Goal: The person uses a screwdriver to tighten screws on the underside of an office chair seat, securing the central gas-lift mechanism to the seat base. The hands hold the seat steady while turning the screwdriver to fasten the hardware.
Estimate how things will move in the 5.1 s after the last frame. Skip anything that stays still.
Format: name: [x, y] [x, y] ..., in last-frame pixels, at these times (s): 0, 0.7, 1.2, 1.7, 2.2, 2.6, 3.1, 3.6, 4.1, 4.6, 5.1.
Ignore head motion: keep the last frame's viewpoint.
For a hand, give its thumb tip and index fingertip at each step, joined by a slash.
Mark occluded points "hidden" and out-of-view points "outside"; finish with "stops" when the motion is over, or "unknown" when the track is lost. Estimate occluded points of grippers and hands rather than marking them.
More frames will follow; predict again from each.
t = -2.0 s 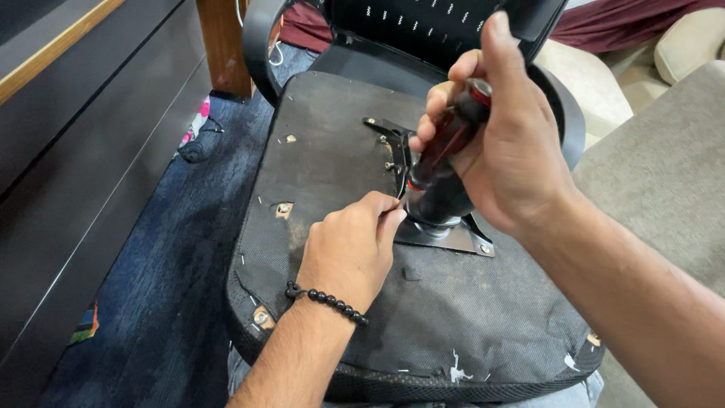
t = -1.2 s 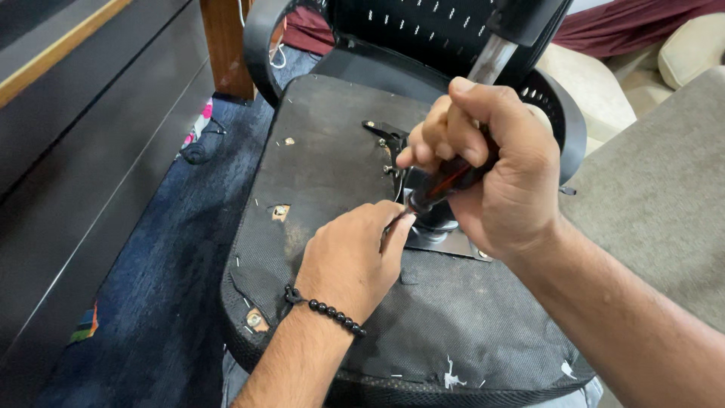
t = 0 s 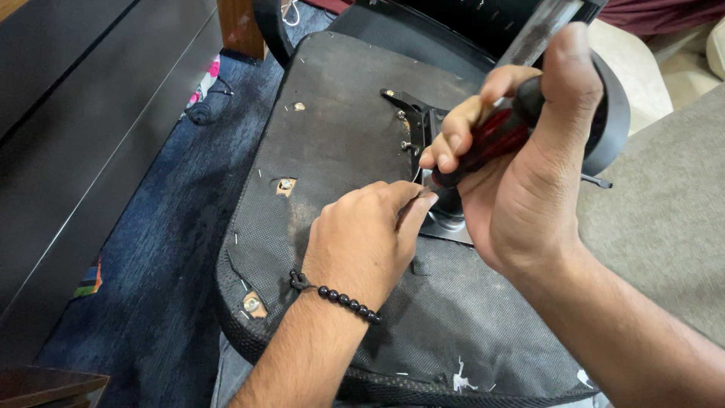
red and black screwdriver: [478, 147] [480, 146] [480, 145] [479, 144] [474, 149] [478, 154] [470, 156] [470, 154] [462, 147] [466, 148] [468, 149]
left hand: [431, 199]/[419, 195] [430, 197]/[421, 196] [430, 195]/[422, 191] [433, 194]/[420, 197] [430, 196]/[414, 206] [429, 197]/[416, 199] [430, 198]/[416, 200] [427, 199]/[420, 194] [423, 196]/[411, 199] [427, 198]/[405, 208] [426, 197]/[408, 209]
right hand: [592, 90]/[496, 133] [568, 128]/[491, 142] [546, 150]/[481, 155] [543, 151]/[480, 157] [538, 154]/[478, 162] [533, 156]/[478, 165] [521, 154]/[471, 166] [523, 156]/[471, 171] [540, 144]/[484, 165] [561, 127]/[499, 159] [577, 131]/[504, 164]

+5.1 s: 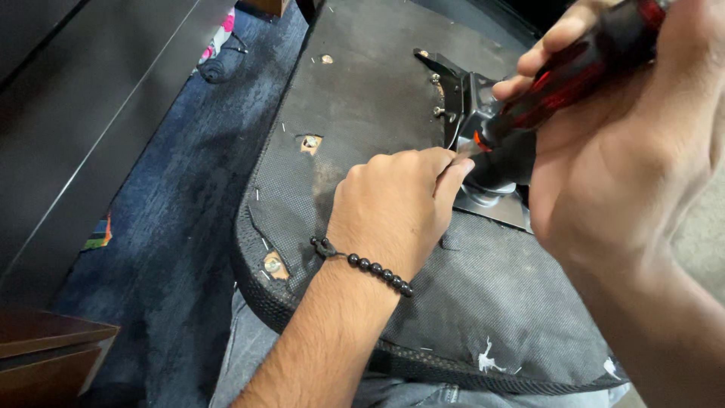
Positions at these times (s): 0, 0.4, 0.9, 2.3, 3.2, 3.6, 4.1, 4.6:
red and black screwdriver: [535, 102] [529, 104] [527, 93] [518, 92] [600, 106] [565, 122] [580, 111] [568, 90]
left hand: [468, 162]/[444, 175] [465, 157]/[444, 174] [469, 152]/[448, 170] [470, 149]/[446, 172] [483, 172]/[454, 173] [496, 172]/[456, 174] [487, 174]/[454, 180] [463, 158]/[445, 164]
right hand: outside/[581, 120] outside/[595, 138] outside/[584, 125] outside/[592, 127] outside/[599, 116] outside/[611, 127] outside/[584, 101] outside/[584, 70]

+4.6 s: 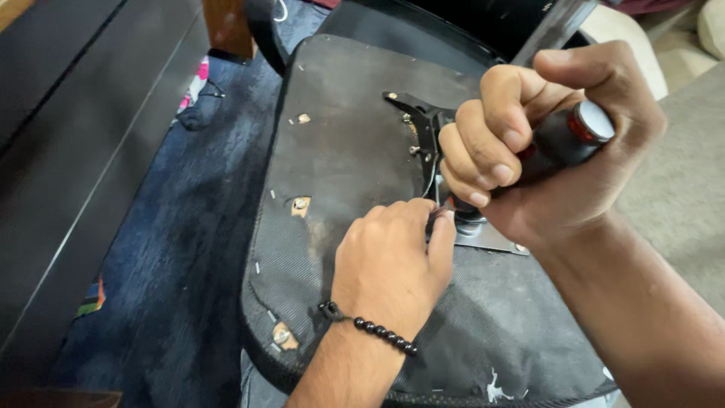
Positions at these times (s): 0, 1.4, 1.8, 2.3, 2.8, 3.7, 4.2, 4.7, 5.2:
red and black screwdriver: [530, 161] [475, 187] [496, 168] [488, 150] [502, 180] [502, 183] [510, 183] [503, 164] [522, 156]
left hand: [448, 215]/[432, 217] [462, 208]/[442, 194] [481, 190]/[469, 186] [468, 156]/[467, 196] [485, 173]/[469, 217] [483, 190]/[464, 183] [478, 210]/[462, 215] [464, 195]/[458, 205] [460, 192]/[457, 205]
right hand: [572, 54]/[538, 156] [555, 83]/[534, 120] [549, 68]/[526, 122] [504, 89]/[535, 64] [622, 87]/[585, 167] [634, 107]/[539, 128] [616, 159]/[470, 160] [614, 166]/[490, 143] [704, 141]/[530, 175]

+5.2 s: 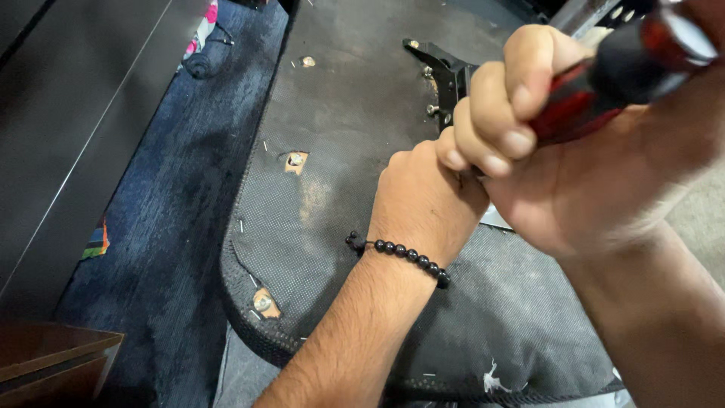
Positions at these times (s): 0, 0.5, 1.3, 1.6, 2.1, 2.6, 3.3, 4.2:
red and black screwdriver: [553, 118] [576, 104] [585, 112] [588, 112] [572, 104] [529, 100] [511, 139] [538, 132]
left hand: [472, 160]/[467, 175] [473, 160]/[463, 180] [481, 169]/[466, 186] [479, 165]/[464, 180] [476, 161]/[461, 178] [472, 127]/[454, 173] [478, 138]/[455, 179] [472, 150]/[458, 178]
right hand: outside/[560, 142] outside/[575, 142] [680, 108]/[572, 142] [717, 81]/[575, 141] outside/[568, 148] outside/[629, 127] outside/[632, 65] [654, 86]/[522, 145]

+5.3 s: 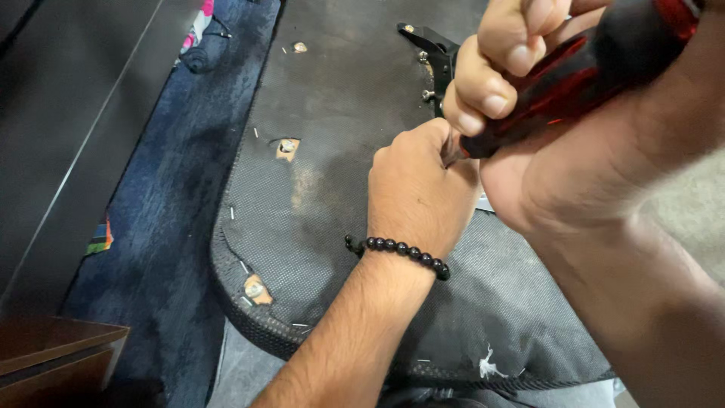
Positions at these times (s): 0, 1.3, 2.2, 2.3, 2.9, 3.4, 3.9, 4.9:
red and black screwdriver: [535, 104] [566, 99] [480, 123] [470, 129] [498, 124] [515, 93] [512, 122] [618, 125]
left hand: [472, 146]/[453, 168] [464, 149]/[447, 169] [461, 147]/[452, 142] [475, 144]/[452, 159] [493, 143]/[475, 166] [476, 133]/[466, 146] [458, 156]/[476, 125] [587, 182]/[537, 141]
right hand: [702, 77]/[522, 88] outside/[557, 106] [720, 8]/[646, 87] [668, 6]/[636, 77] outside/[634, 14] [594, 10]/[550, 46] [697, 13]/[555, 59] outside/[723, 77]

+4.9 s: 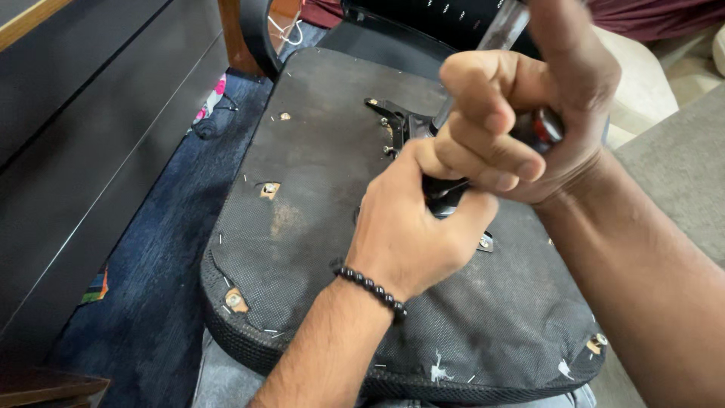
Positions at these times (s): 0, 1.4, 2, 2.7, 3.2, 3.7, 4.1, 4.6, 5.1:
red and black screwdriver: [487, 156] [433, 170] [445, 153] [442, 135] [513, 164] [450, 95] [425, 181] [428, 149] [458, 195]
left hand: [481, 196]/[451, 171] [459, 166]/[442, 173] [448, 155]/[442, 182] [452, 145]/[432, 158] [461, 204]/[458, 190] [467, 126]/[442, 145] [457, 176]/[451, 182] [432, 143]/[434, 178] [436, 196]/[438, 195]
right hand: outside/[520, 125] [446, 67]/[457, 127] [468, 60]/[464, 94] [485, 87]/[475, 119] [505, 48]/[533, 130] [416, 95]/[439, 88] [467, 37]/[503, 117] [453, 90]/[457, 66] [463, 120]/[489, 188]

